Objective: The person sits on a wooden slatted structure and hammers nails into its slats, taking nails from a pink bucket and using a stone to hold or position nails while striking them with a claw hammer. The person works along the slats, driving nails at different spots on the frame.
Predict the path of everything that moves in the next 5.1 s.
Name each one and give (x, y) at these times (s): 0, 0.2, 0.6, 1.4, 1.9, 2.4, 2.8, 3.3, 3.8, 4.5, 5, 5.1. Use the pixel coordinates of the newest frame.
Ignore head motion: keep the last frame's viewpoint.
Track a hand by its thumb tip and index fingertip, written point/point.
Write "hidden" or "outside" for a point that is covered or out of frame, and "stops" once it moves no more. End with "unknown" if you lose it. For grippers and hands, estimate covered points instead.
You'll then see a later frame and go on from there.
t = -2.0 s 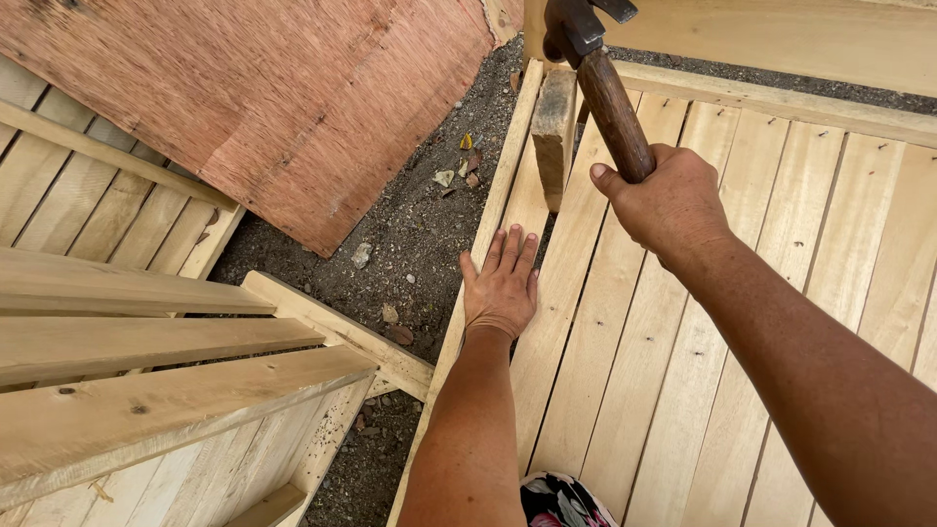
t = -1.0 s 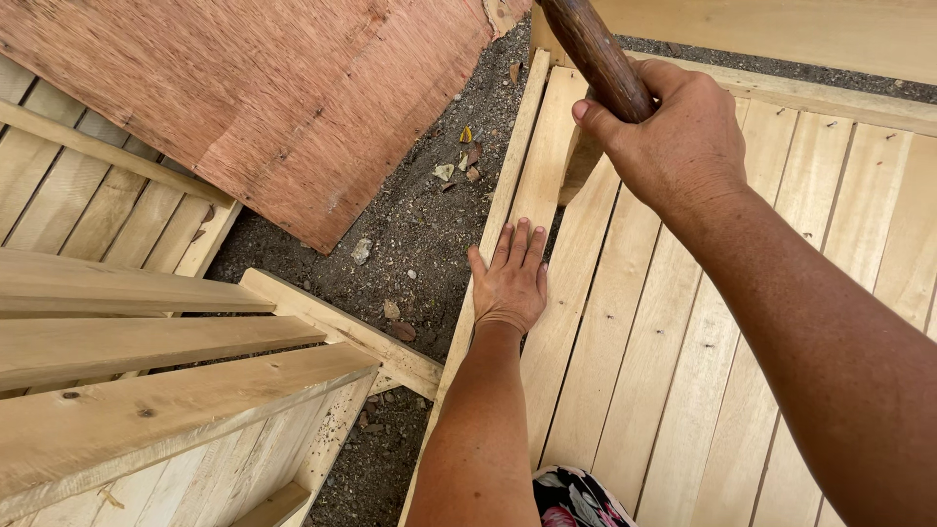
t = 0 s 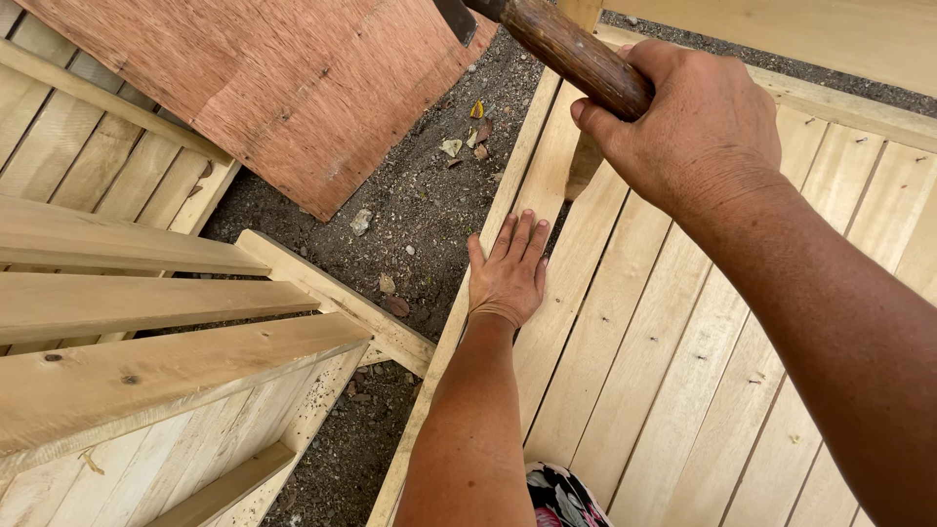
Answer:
claw hammer with wooden handle: (545, 32) (537, 32) (552, 33) (527, 54) (532, 53) (520, 23) outside (530, 24) (526, 36) (551, 31) (558, 58) (560, 53)
tapered wooden wedge: (583, 165) (583, 165) (583, 165) (583, 165) (583, 165) (583, 165) (583, 165) (583, 165) (583, 165) (583, 165) (582, 199) (580, 202)
left hand: (542, 260)/(545, 222) (542, 262)/(544, 224) (541, 260)/(543, 222) (537, 262)/(539, 223) (535, 263)/(536, 225) (529, 268)/(532, 227) (530, 262)/(532, 222) (534, 254)/(528, 213) (539, 252)/(535, 208) (542, 247)/(536, 203) (636, 161)/(623, 40) (651, 154)/(640, 68)
right hand: (581, 115)/(625, 95) (577, 115)/(618, 99) (585, 106)/(629, 89) (572, 107)/(619, 85) (574, 111)/(622, 88) (577, 89)/(622, 78) (588, 82)/(632, 72) (565, 106)/(612, 96) (560, 124)/(608, 110) (581, 131)/(625, 114) (585, 145)/(619, 132) (583, 146)/(613, 127)

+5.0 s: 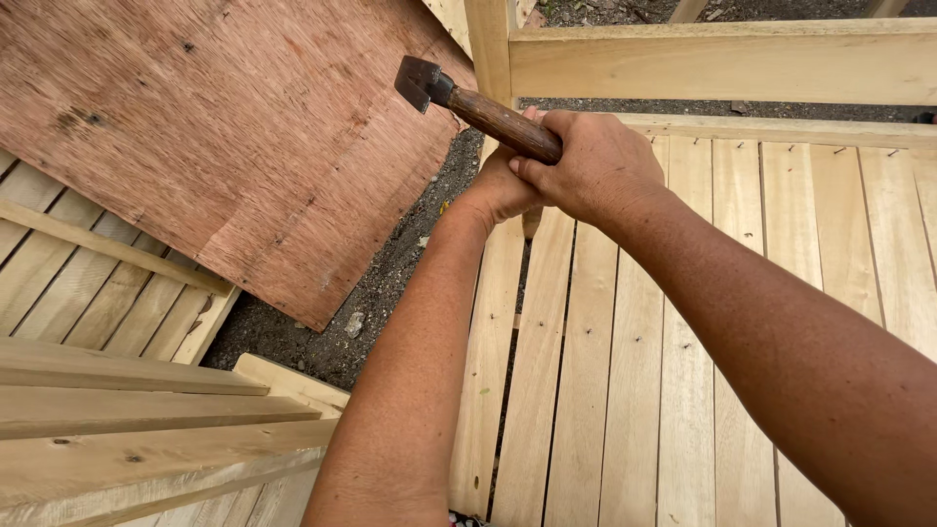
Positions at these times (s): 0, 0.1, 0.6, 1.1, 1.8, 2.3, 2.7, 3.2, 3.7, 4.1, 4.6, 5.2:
claw hammer with wooden handle: (480, 113) (480, 109) (536, 62) (555, 182) (587, 137) (566, 146) (571, 173) (564, 195) (575, 209) (573, 227) (603, 236) (550, 312)
tapered wooden wedge: (531, 220) (531, 221) (524, 155) (525, 220) (522, 169) (518, 174) (521, 188) (516, 203) (525, 206) (523, 216) (525, 200) (539, 188)
left hand: (569, 188)/(533, 110) (579, 180)/(551, 125) (548, 182)/(511, 118) (559, 188)/(541, 156) (541, 204)/(508, 141) (535, 212)/(497, 148) (551, 215)/(514, 157) (540, 217)/(520, 175) (545, 223)/(526, 182) (530, 224)/(525, 177) (520, 172)/(521, 147) (554, 174)/(539, 133)
right hand: (517, 168)/(542, 158) (515, 169)/(536, 154) (551, 156)/(584, 159) (561, 245)/(600, 260) (594, 223)/(630, 241) (577, 235)/(612, 247) (584, 244)/(619, 258) (597, 277)/(613, 269) (606, 287)/(623, 269) (595, 288)/(608, 280) (607, 314)/(628, 305) (568, 372)/(584, 372)

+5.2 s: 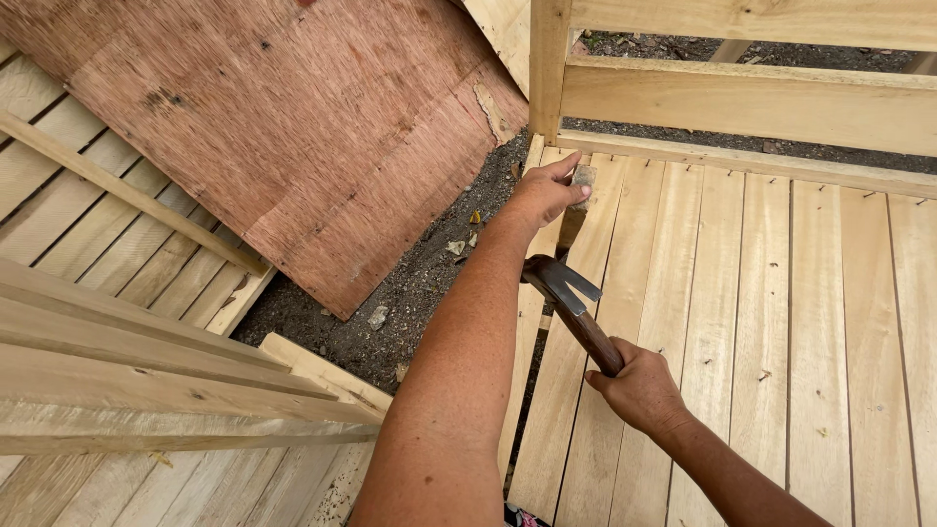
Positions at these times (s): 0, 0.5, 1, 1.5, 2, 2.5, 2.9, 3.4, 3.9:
claw hammer with wooden handle: (577, 318) (567, 333) (573, 336) (584, 342) (581, 338) (566, 340) (565, 342) (648, 321) (620, 311)
tapered wooden wedge: (577, 201) (579, 202) (576, 201) (575, 201) (574, 201) (572, 199) (570, 200) (561, 239) (568, 269)
left hand: (593, 190)/(582, 151) (598, 183)/(590, 155) (590, 183)/(583, 156) (589, 186)/(582, 158) (584, 186)/(578, 160) (583, 187)/(576, 160) (580, 185)/(573, 158) (584, 216)/(560, 222) (590, 255)/(578, 263)
right hand: (588, 376)/(604, 379) (586, 392)/(594, 377) (598, 394)/(601, 381) (603, 389)/(603, 382) (604, 388)/(597, 378) (605, 383)/(595, 375) (607, 387)/(597, 381) (653, 385)/(659, 375) (627, 364)/(633, 361)

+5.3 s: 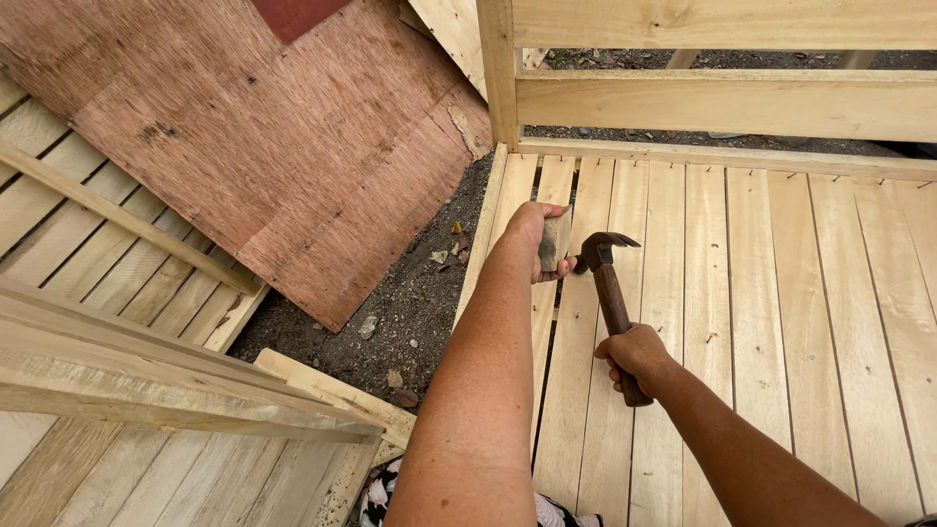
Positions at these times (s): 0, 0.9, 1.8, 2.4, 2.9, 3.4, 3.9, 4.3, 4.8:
claw hammer with wooden handle: (612, 303) (640, 274) (652, 171) (638, 203) (699, 241) (634, 246) (649, 202) (644, 193) (607, 218)
tapered wooden wedge: (553, 237) (580, 199) (564, 193) (571, 199) (628, 198) (558, 196) (574, 198) (575, 201) (565, 219)
left hand: (556, 208)/(558, 228) (594, 244)/(583, 174) (584, 220)/(563, 159) (588, 230)/(568, 169) (628, 238)/(617, 173) (591, 221)/(556, 168) (589, 227)/(575, 168) (584, 231)/(570, 172) (579, 239)/(564, 183)
right hand: (599, 351)/(608, 349) (621, 321)/(634, 317) (634, 247)/(654, 245) (638, 278)/(649, 269) (686, 308)/(695, 300) (628, 313)/(639, 305) (652, 276)/(658, 261) (643, 274)/(655, 266) (635, 293)/(640, 278)

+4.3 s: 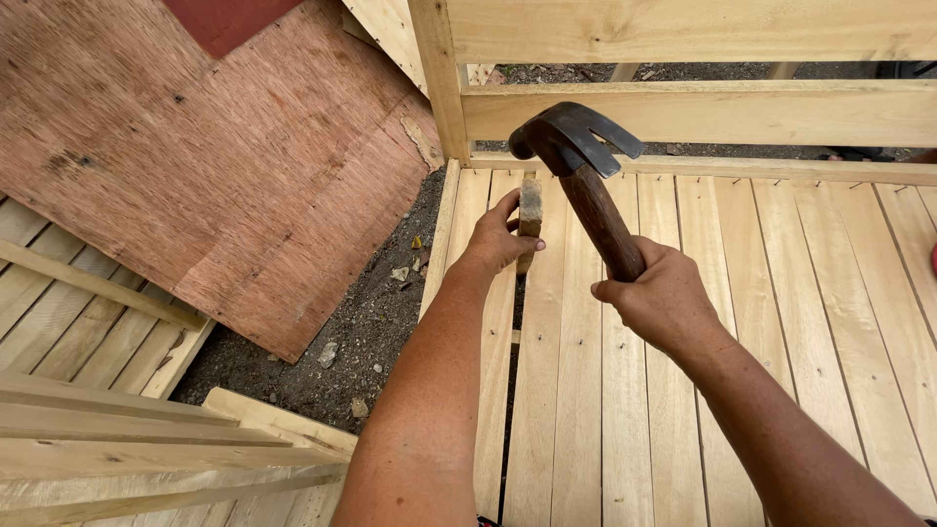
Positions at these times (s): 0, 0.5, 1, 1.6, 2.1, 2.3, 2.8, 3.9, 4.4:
claw hammer with wooden handle: (596, 212) (561, 237) (571, 252) (578, 255) (601, 242) (586, 258) (566, 347) (562, 348) (547, 349)
tapered wooden wedge: (530, 217) (521, 235) (525, 241) (528, 242) (531, 226) (530, 240) (532, 224) stops
left hand: (541, 248)/(523, 187) (536, 256)/(518, 199) (538, 260)/(524, 209) (533, 254)/(527, 181) (534, 250)/(528, 190) (538, 249)/(531, 187) (541, 248)/(539, 180) (535, 247)/(533, 184) (532, 247)/(530, 185)
right hand: (600, 295)/(612, 286) (594, 314)/(598, 297) (605, 325)/(606, 308) (598, 330)/(607, 310) (592, 317)/(604, 307) (596, 332)/(605, 323) (590, 400)/(594, 390) (577, 395)/(575, 386) (578, 398)/(572, 389)

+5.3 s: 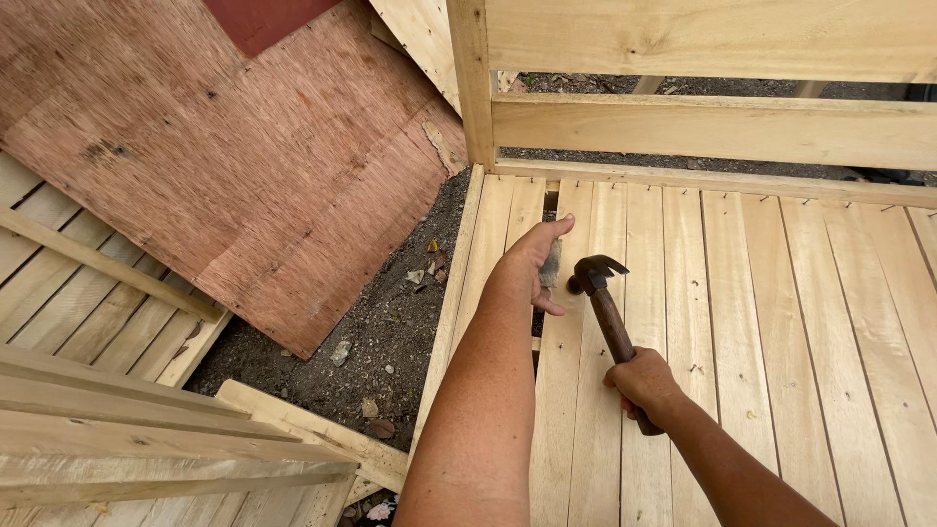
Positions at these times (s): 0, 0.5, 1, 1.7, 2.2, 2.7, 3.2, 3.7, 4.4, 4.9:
claw hammer with wooden handle: (613, 328) (594, 316) (611, 336) (645, 338) (645, 289) (639, 296) (647, 295) (684, 211) (650, 233) (640, 219)
tapered wooden wedge: (549, 258) (548, 285) (553, 282) (567, 282) (580, 280) (613, 196) (606, 196) (598, 192) (585, 210) (590, 212)
left hand: (570, 227)/(545, 246) (558, 270)/(558, 286) (558, 263)/(559, 280) (562, 265)/(572, 283) (584, 257)/(585, 277) (611, 188)/(613, 174) (621, 229)/(606, 179) (630, 217)/(600, 172) (620, 233)/(593, 184) (626, 227)/(594, 185)
right hand: (610, 380)/(617, 372) (570, 353)/(579, 354) (591, 375)/(599, 379) (626, 381)/(635, 386) (632, 344)/(645, 339) (629, 347)/(639, 344) (639, 347)/(650, 339) (665, 297)/(685, 295) (666, 316)/(678, 300) (659, 301)/(667, 290)

